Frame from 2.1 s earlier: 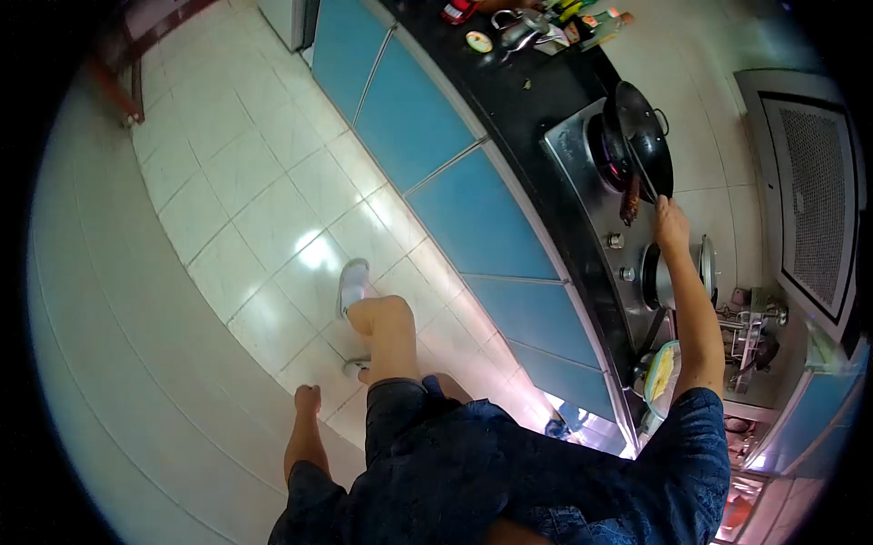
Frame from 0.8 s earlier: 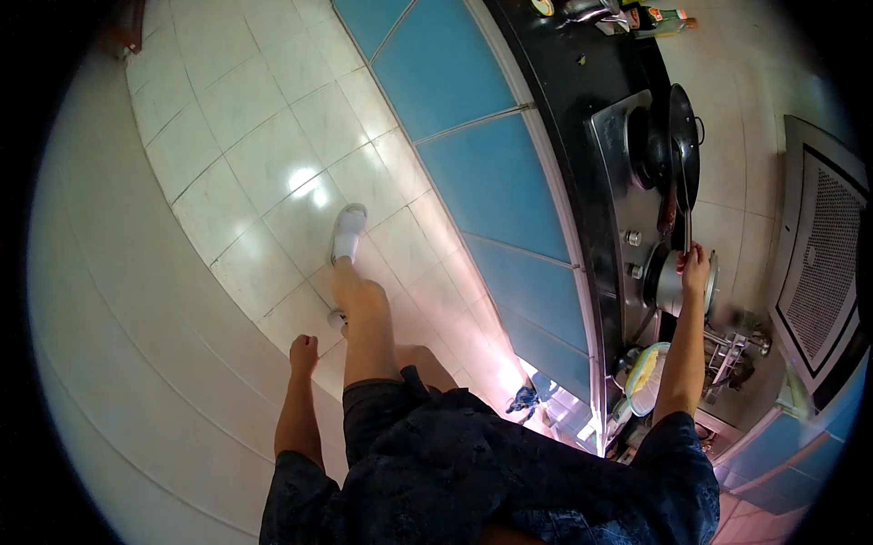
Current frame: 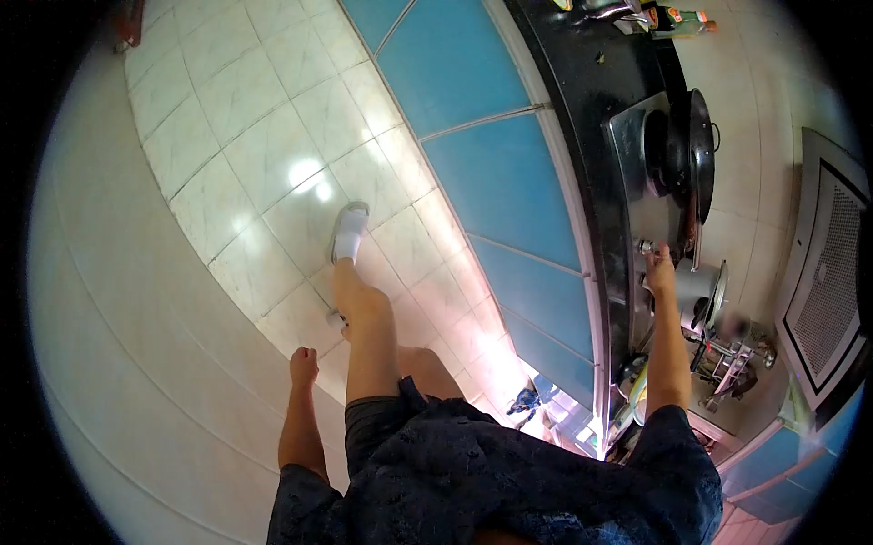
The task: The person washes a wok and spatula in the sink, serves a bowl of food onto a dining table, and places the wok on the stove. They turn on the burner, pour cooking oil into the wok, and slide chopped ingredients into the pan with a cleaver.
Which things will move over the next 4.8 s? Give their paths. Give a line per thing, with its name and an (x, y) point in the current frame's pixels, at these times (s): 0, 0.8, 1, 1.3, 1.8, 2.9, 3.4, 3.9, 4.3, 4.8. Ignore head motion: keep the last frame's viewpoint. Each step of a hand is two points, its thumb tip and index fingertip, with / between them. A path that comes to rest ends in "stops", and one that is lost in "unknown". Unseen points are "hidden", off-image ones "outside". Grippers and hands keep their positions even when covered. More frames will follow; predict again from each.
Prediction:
black wok with red-brown handle: (698, 157) (698, 157) (698, 157) (698, 157) (697, 160) (692, 155) (726, 119) (719, 75) (731, 40) (756, 56)
metal spatula: (697, 225) (697, 225) (697, 225) (693, 211) (706, 222) (706, 222) (749, 205) (757, 180) (779, 159) (802, 177)
silver pressure cooker with lid: (698, 297) (698, 297) (698, 297) (698, 297) (698, 297) (704, 296) (709, 288) (735, 226) (727, 167) (712, 156)
left hand: (310, 350)/(312, 358) (334, 167)/(325, 178) (505, 129)/(489, 137) (680, 197)/(665, 201) (698, 226)/(686, 219) (688, 216)/(686, 213) (729, 212)/(729, 201) (729, 195)/(724, 180) (754, 184)/(745, 162) (790, 196)/(784, 174)
right hand: (649, 254)/(659, 241) (649, 255)/(654, 244) (653, 255)/(654, 248) (647, 247)/(642, 249) (671, 302)/(657, 299) (701, 307)/(698, 311) (700, 318)/(698, 322) (730, 278)/(727, 279) (729, 221)/(725, 224) (713, 202)/(709, 202)

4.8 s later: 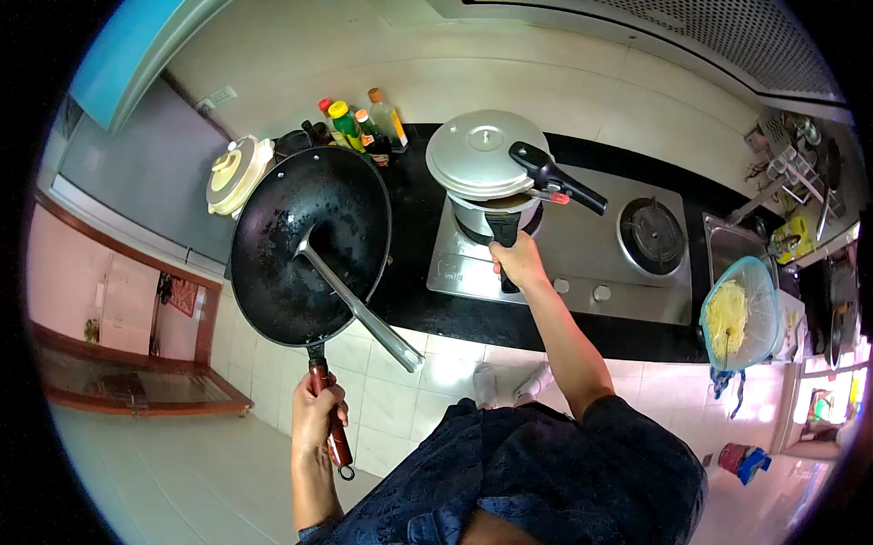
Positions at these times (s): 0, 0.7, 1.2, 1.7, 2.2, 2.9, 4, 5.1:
black wok with red-brown handle: (311, 247) (544, 171) (686, 223) (672, 216) (673, 223) (667, 223) stops
metal spatula: (355, 302) (549, 294) (666, 288) (663, 260) (665, 262) (663, 263) (663, 263) (673, 258)
left hand: (337, 391)/(333, 381) (467, 363)/(466, 343) (632, 319)/(631, 314) (640, 282)/(637, 283) (642, 288)/(635, 289) (650, 288)/(638, 295) (444, 308)/(441, 313) (605, 321)/(604, 326)
right hand: (494, 248)/(497, 248) (574, 254)/(576, 258) (615, 297)/(622, 301) (599, 288)/(602, 288) (580, 299)/(587, 287) (618, 339)/(625, 320) (602, 405)/(608, 396) (669, 300)/(689, 279)

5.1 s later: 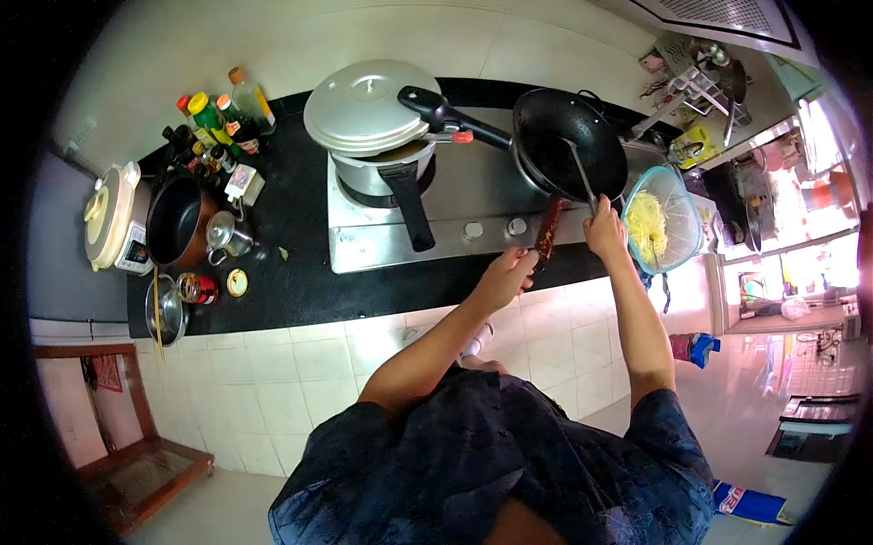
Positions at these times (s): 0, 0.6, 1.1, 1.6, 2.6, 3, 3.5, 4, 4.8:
black wok with red-brown handle: (569, 144) (569, 147) (576, 148) (580, 148) (552, 133) stops
metal spatula: (584, 177) (627, 193) (616, 166) (621, 182) stops
blue colander of shredded potato: (660, 221) (660, 221) (660, 221) (660, 221) (663, 224) (658, 222) (669, 227) (679, 228) (682, 224)
left hand: (534, 254)/(532, 259) (550, 243)/(542, 240) (564, 249)/(559, 245) (574, 247)/(561, 249) (627, 240)/(623, 235) (630, 227)/(626, 225) (641, 222)/(639, 223) (641, 235)/(633, 237) (656, 296)/(649, 304)
right hand: (589, 218)/(605, 195) (660, 228)/(656, 215) (629, 200)/(631, 190) (649, 273)/(647, 266) (679, 232)/(667, 225) (663, 221)/(654, 215) (672, 232)/(665, 226) (685, 254)/(677, 257) (724, 259)/(724, 263)

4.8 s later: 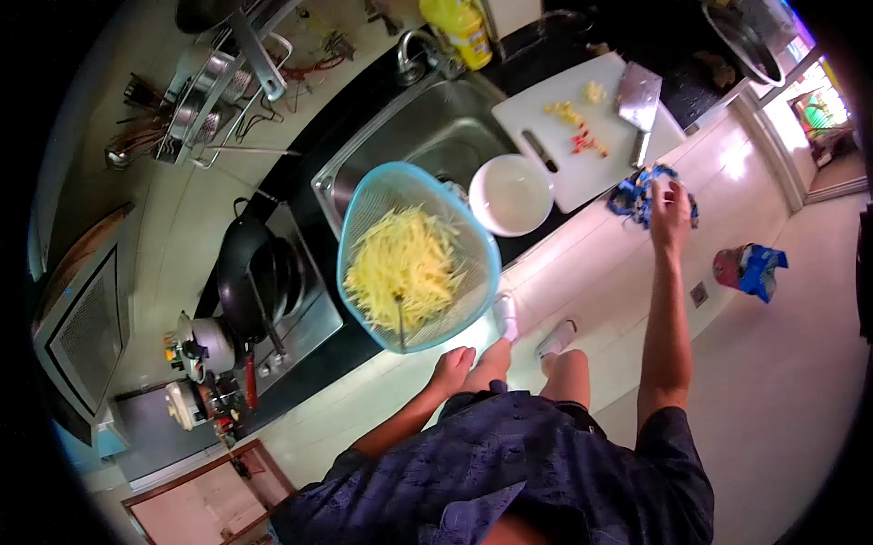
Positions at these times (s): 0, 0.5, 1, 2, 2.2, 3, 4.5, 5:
steel cleaver: (638, 101) (647, 98) (642, 179) (597, 146) (598, 148) (594, 146) (576, 120) (598, 119)
chopped red chili and ginger: (577, 129) (577, 129) (577, 129) (583, 119) (584, 123) (581, 126) (554, 113) (564, 106)
left hand: (473, 350)/(469, 362) (616, 237)/(608, 236) (575, 152)/(572, 149) (569, 112)/(573, 104) (573, 115)/(576, 109) (562, 115)/(564, 110) (592, 138)/(587, 132) (617, 258)/(610, 251)
right hand: (654, 183)/(668, 184) (656, 138)/(662, 136) (666, 239)/(666, 228) (618, 203)/(618, 192) (622, 204)/(622, 192) (621, 203)/(620, 191) (632, 140)/(630, 125) (625, 157)/(615, 140)

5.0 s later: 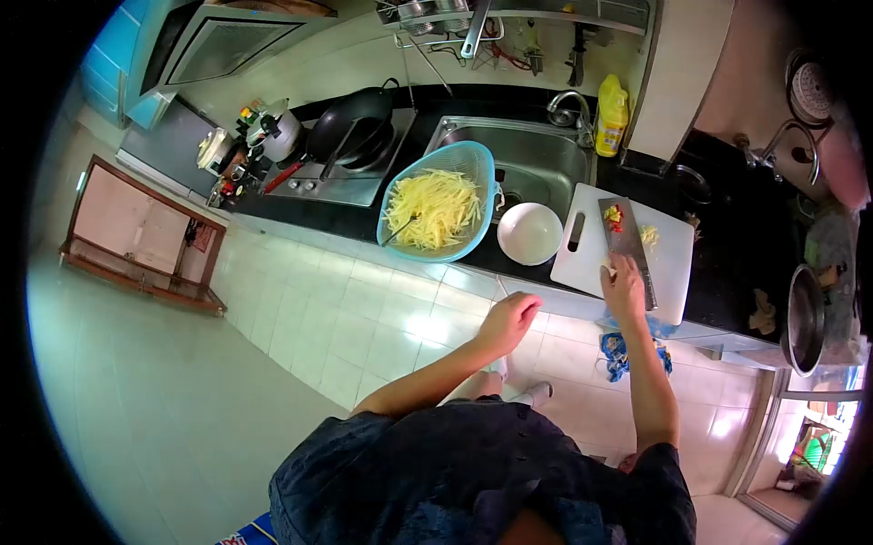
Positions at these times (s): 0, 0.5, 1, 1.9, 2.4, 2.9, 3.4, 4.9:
metal spatula: (338, 151) (338, 151) (338, 151) (342, 136) (312, 142) (318, 141) (334, 141) (351, 133)
left hand: (536, 309)/(537, 302) (334, 282)/(336, 301) (269, 303)/(268, 308) (248, 206)/(260, 203) (285, 185)/(288, 182) (286, 171)/(285, 170) (292, 181)/(293, 180) (253, 221)/(256, 223)
right hand: (607, 270)/(612, 255) (417, 311)/(419, 298) (324, 290)/(329, 278) (342, 164)/(347, 148) (306, 177)/(319, 166) (309, 172)/(326, 163) (326, 164)/(342, 156) (351, 156)/(360, 138)

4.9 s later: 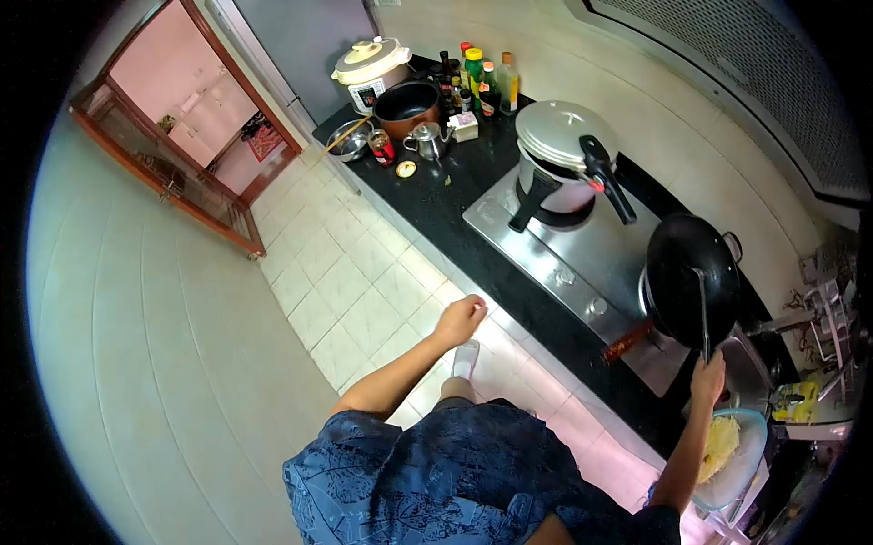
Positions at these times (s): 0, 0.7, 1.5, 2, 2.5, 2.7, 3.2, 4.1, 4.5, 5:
black wok with red-brown handle: (693, 279) (693, 279) (693, 279) (693, 279) (693, 279) (693, 279) (693, 279) (693, 279) (692, 284) (696, 312)
metal spatula: (704, 313) (690, 294) (706, 313) (710, 320) (746, 333) (723, 304) (741, 311) (723, 297) (715, 300) (748, 372)
small steel oil pot with spout: (428, 140) (430, 142) (417, 151) (475, 285) (521, 295) (524, 292) stops
left hand: (484, 308)/(481, 306) (412, 146)/(410, 140) (396, 162)/(395, 171) (451, 299)/(450, 308) (498, 307)/(495, 311) (499, 300)/(496, 306) (499, 292)/(499, 283) (587, 318)/(586, 316) (637, 347)/(630, 345) (610, 386)/(615, 374)
right hand: (703, 361)/(720, 347) (682, 374)/(695, 370) (686, 399)/(703, 396) (703, 373)/(722, 358) (764, 342)/(769, 350) (737, 328)/(744, 343) (753, 352)/(759, 352) (740, 327)/(746, 333) (721, 340)/(725, 335) (727, 418)/(731, 410)

